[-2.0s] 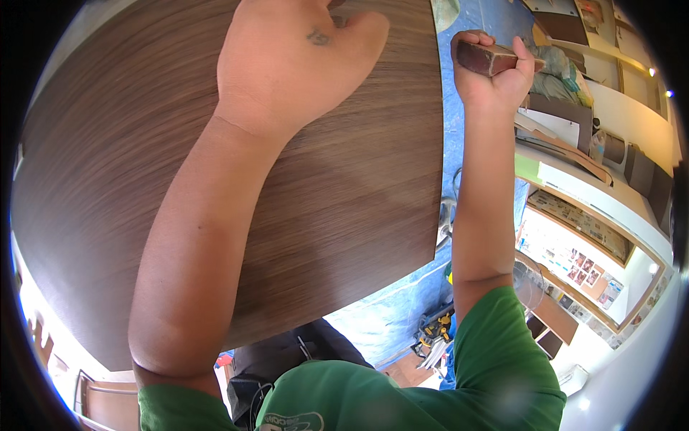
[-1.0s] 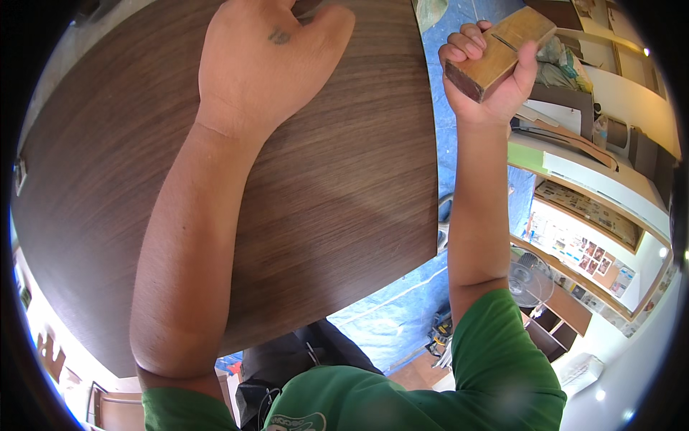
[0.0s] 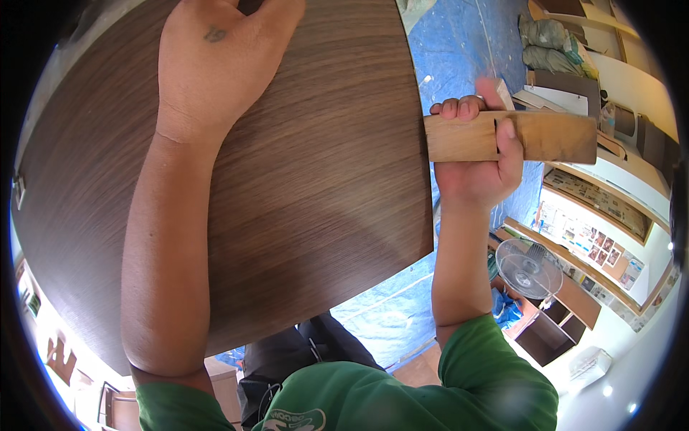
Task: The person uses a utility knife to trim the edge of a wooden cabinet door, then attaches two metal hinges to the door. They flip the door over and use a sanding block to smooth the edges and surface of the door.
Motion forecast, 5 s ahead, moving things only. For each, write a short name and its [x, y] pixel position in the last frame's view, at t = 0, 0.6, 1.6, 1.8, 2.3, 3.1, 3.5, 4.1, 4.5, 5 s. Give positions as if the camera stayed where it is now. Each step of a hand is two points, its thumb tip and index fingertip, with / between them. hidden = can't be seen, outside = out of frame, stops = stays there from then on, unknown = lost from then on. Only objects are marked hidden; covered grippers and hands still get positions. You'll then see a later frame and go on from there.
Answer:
wooden hand plane: [508, 137] [510, 84] outside outside [504, 24] outside outside [510, 96] [510, 137] [531, 154]
left hand: [284, 2]/outside [292, 4]/outside [303, 13]/outside [301, 4]/outside outside outside outside outside outside outside
right hand: [513, 129]/[486, 84] [509, 78]/[472, 41] outside outside [530, 15]/outside outside outside [549, 99]/[489, 61] [548, 145]/[495, 110] [574, 163]/[521, 121]

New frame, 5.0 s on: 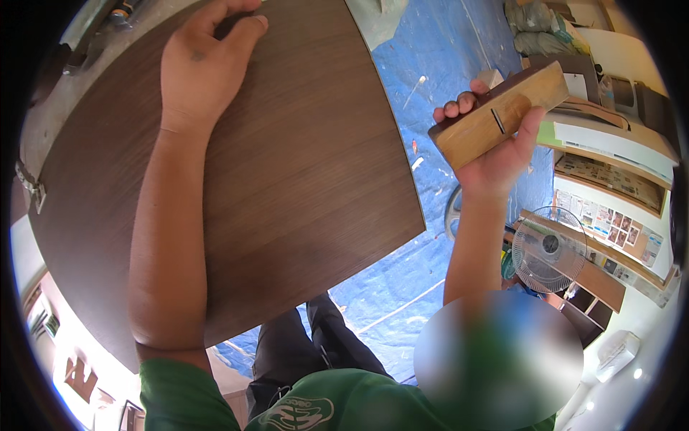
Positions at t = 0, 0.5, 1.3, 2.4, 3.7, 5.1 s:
wooden hand plane: [500, 114] [434, 2] outside [357, 6] [377, 48] [409, 149]
left hand: [252, 19]/[251, 3] [261, 19]/[256, 5] [250, 10]/[245, 1] [244, 11]/[240, 5] [247, 5]/[245, 1] unknown
right hand: [549, 115]/[479, 83] outside outside outside [346, 14]/[390, 17] [396, 172]/[426, 168]

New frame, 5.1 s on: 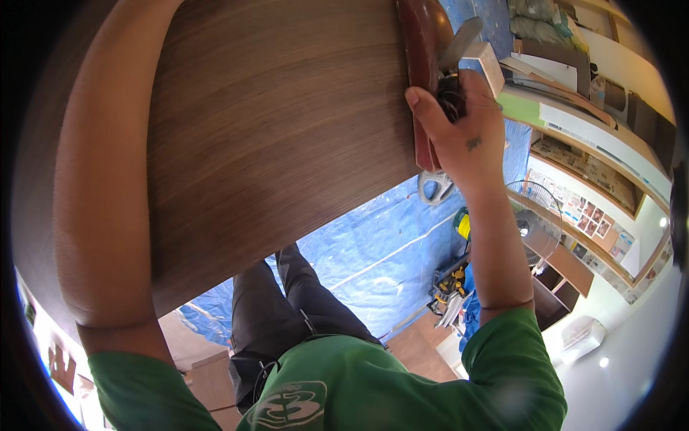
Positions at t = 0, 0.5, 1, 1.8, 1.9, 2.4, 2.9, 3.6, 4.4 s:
wooden hand plane: [426, 73] [435, 128] [462, 234] [412, 256] [411, 258] [384, 258] [369, 224] [460, 222] outside
right hand: [410, 95]/[441, 98] [424, 153]/[444, 145] [444, 256]/[459, 237] [430, 257]/[404, 264] [431, 258]/[402, 266] [399, 262]/[380, 264] [424, 227]/[438, 215] [460, 272]/[437, 242] unknown

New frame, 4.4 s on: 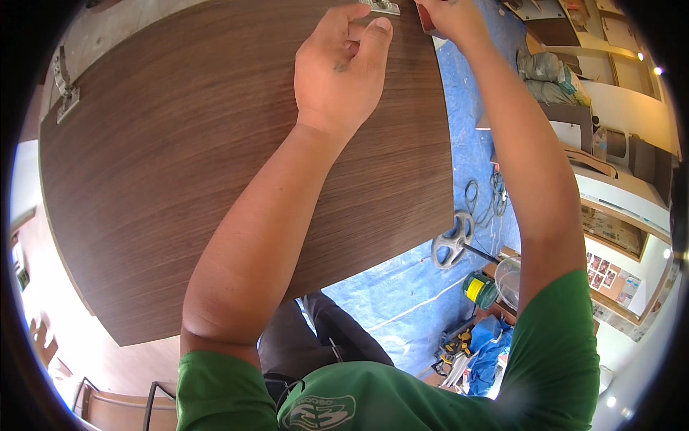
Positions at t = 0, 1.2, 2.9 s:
wooden hand plane: [427, 15] [423, 23] [432, 53]
left hand: [382, 21]/[364, 15] [386, 27]/[375, 20] [391, 34]/[369, 22]
right hand: outside/[439, 10] outside/[436, 1] [419, 22]/[436, 30]

